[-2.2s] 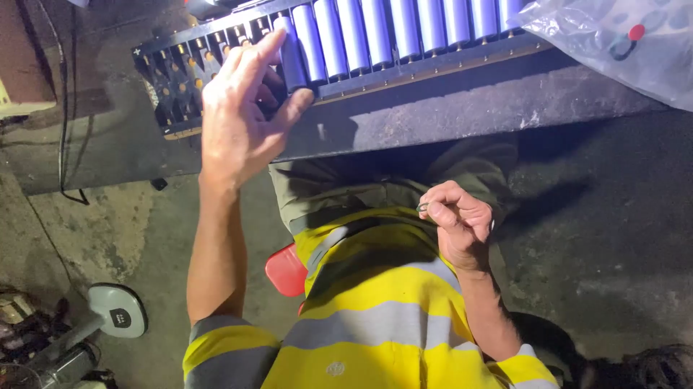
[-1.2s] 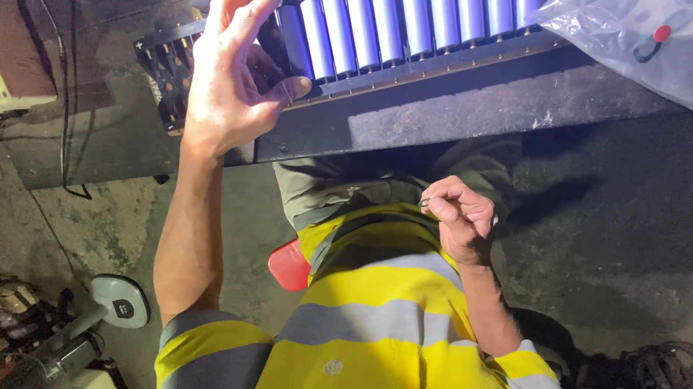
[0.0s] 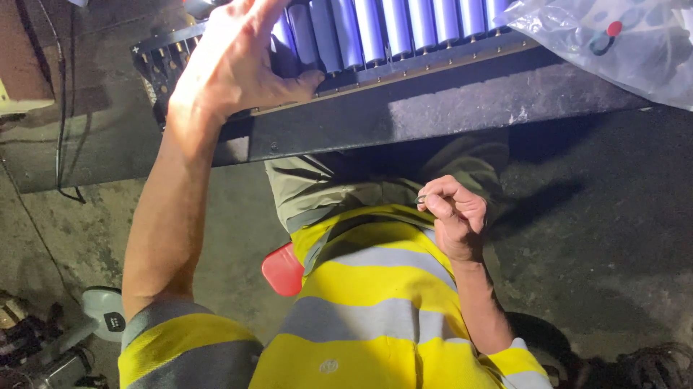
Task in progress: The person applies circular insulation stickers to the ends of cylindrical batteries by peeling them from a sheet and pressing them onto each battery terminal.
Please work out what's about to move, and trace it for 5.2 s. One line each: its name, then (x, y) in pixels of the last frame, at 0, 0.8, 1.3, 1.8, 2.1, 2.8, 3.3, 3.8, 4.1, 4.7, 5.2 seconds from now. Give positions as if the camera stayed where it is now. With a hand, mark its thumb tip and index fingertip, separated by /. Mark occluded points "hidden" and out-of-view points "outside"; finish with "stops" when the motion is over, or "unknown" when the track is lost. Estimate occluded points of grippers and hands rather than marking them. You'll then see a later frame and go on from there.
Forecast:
purple cylindrical battery: (304, 36) (288, 21) (284, 61) (286, 135) (355, 228) (376, 224) (370, 226) stops
green ring sticker: (420, 200) (424, 215) (402, 211) (419, 208) (397, 220) (384, 227) (374, 232) (372, 227) stops
left hand: (306, 75)/outside (260, 13)/(290, 2) (311, 67)/(300, 5) (295, 164)/(280, 89) (378, 229)/(378, 197) (375, 237)/(388, 215) (363, 237)/(386, 203) (361, 231)/(384, 198) (362, 231)/(383, 196) (362, 228)/(383, 194) (367, 234)/(381, 191)
right hand: (430, 199)/(424, 200) (435, 216)/(427, 216) (412, 210)/(407, 212) (429, 209)/(424, 213) (404, 217)/(404, 218) (389, 229)/(392, 230) (379, 230)/(383, 231) (378, 226)/(379, 225) stops

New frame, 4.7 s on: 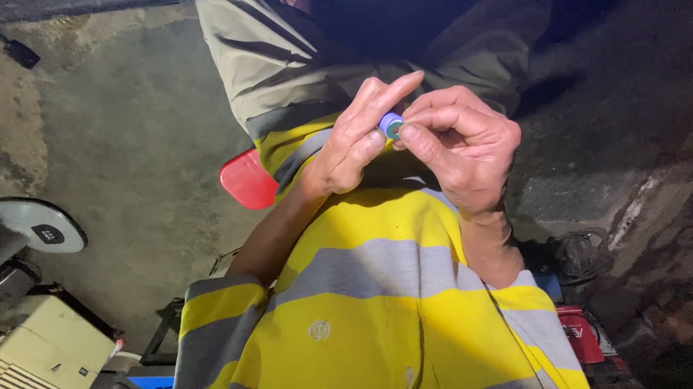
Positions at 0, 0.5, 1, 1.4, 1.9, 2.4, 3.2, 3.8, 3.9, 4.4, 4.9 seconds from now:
purple cylindrical battery: (391, 125) (392, 124) (389, 122) (389, 123) (390, 127) (386, 130) (386, 131) (381, 128) (382, 129) (384, 132) outside
green ring sticker: (395, 130) (397, 129) (394, 125) (391, 127) (392, 130) (387, 134) (389, 134) (384, 131) (386, 132) (386, 135) outside
left hand: (380, 133)/(411, 78) (390, 143)/(409, 73) (392, 133)/(409, 72) (385, 130)/(406, 72) (387, 135)/(411, 79) (385, 141)/(411, 94) (392, 139)/(410, 94) (388, 136)/(407, 86) (388, 135)/(408, 86) (385, 143)/(405, 87) (294, 14)/outside
right hand: (403, 125)/(405, 127) (404, 126)/(407, 123) (400, 125)/(406, 122) (409, 130)/(407, 101) (411, 131)/(423, 82) (399, 133)/(410, 94) (400, 123)/(404, 94) (384, 128)/(395, 102) (374, 143)/(394, 100) (375, 146)/(386, 116) (442, 86)/(425, 72)

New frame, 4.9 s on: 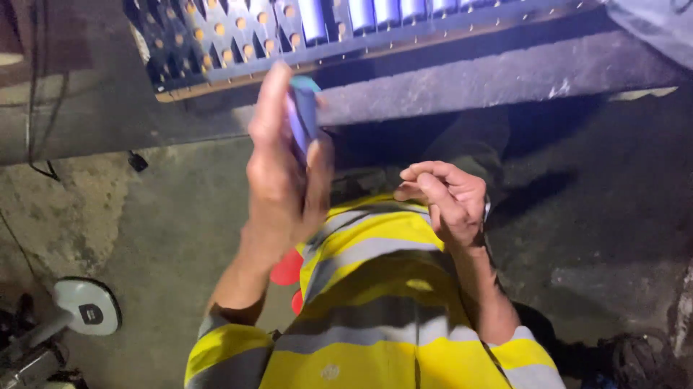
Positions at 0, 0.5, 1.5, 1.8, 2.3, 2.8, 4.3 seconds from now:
purple cylindrical battery: (303, 121) outside outside outside stops
purple cylindrical battery: (362, 13) (362, 13) (362, 13) (362, 13) (362, 13) (335, 9) (424, 168)
sheet of ring stickers: hidden hidden hidden outside outside outside (451, 137)
left hand: (318, 144)/(276, 79) (342, 4)/outside (351, 45)/outside (358, 40)/outside (362, 21)/outside (368, 45)/outside (464, 190)/(464, 150)
right hand: (420, 178)/(409, 170) (406, 185)/(400, 180) (426, 164)/(416, 169) (436, 168)/(428, 174) (467, 162)/(460, 160) outside (503, 224)/(507, 213)

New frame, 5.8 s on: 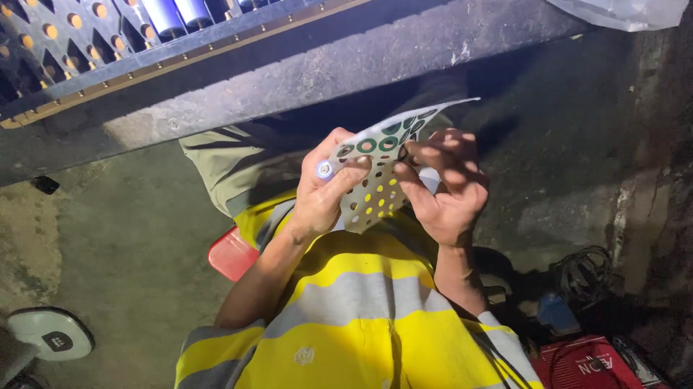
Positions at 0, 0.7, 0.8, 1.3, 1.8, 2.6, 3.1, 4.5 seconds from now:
purple cylindrical battery: (325, 170) (327, 160) (325, 160) (329, 80) (352, 144) (368, 189) (363, 193) (345, 200)
green ring sticker: (403, 152) (404, 145) (405, 145) hidden hidden (378, 184) (369, 193) (367, 197)
sheet of ring stickers: (379, 160) (383, 155) (382, 153) outside outside hidden hidden hidden
left hand: (364, 160)/(368, 152) (370, 145)/(377, 131) (370, 146)/(375, 128) (445, 64)/(422, 76) outside (363, 199)/(384, 165) (361, 206)/(383, 172) (363, 198)/(364, 202)
right hand: (397, 158)/(409, 148) (385, 155)/(406, 144) (392, 152)/(407, 149) (478, 169)/(488, 174) (462, 176)/(480, 168) (380, 180)/(381, 184) (374, 194)/(373, 198) (385, 185)/(386, 177)

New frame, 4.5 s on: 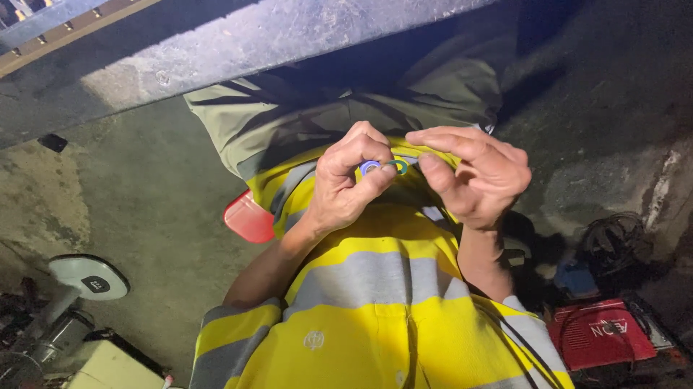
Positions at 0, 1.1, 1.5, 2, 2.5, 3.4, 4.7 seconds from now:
purple cylindrical battery: (371, 170) (385, 168) (385, 172) (385, 170) (381, 167) (375, 166) (361, 167)
green ring sticker: (397, 166) (393, 169) (395, 180) (392, 173) (388, 172) (380, 170) (367, 172)
left hand: (393, 167)/(393, 172) (378, 186)/(389, 155) (377, 189)/(390, 159) (376, 187)/(391, 155) (373, 184)/(388, 153) (376, 179)/(381, 152) (364, 172)/(360, 163)
right hand: (420, 153)/(421, 143) (401, 166)/(407, 169) (403, 174)/(409, 178) (400, 171)/(404, 172) (393, 168)/(399, 168) (384, 169)/(391, 169) (381, 170)/(381, 157)

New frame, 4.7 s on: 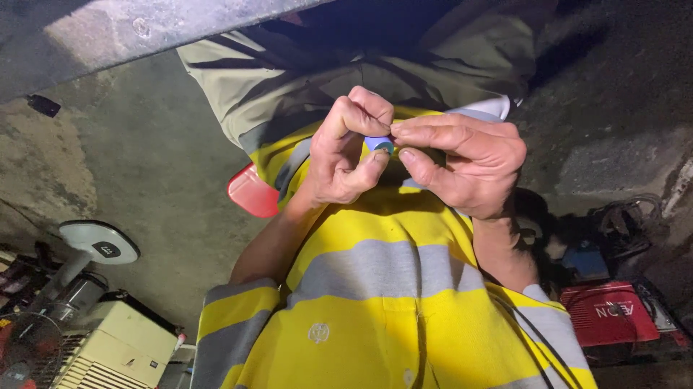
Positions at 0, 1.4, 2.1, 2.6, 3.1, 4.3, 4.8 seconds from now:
purple cylindrical battery: (378, 143) (373, 139) (367, 135) (371, 140) outside outside hidden
green ring sticker: (384, 148) (374, 145) (370, 140) (379, 144) outside hidden hidden
left hand: (381, 148)/(377, 137) (366, 152)/(379, 133) (365, 148)/(376, 127) (373, 150)/(375, 131) outside unknown
right hand: (400, 147)/(401, 131) (383, 153)/(389, 129) (379, 138)/(380, 127) (380, 118)/(385, 130) (372, 110)/(368, 114) (389, 89)/(387, 95) (388, 92)/(391, 101)

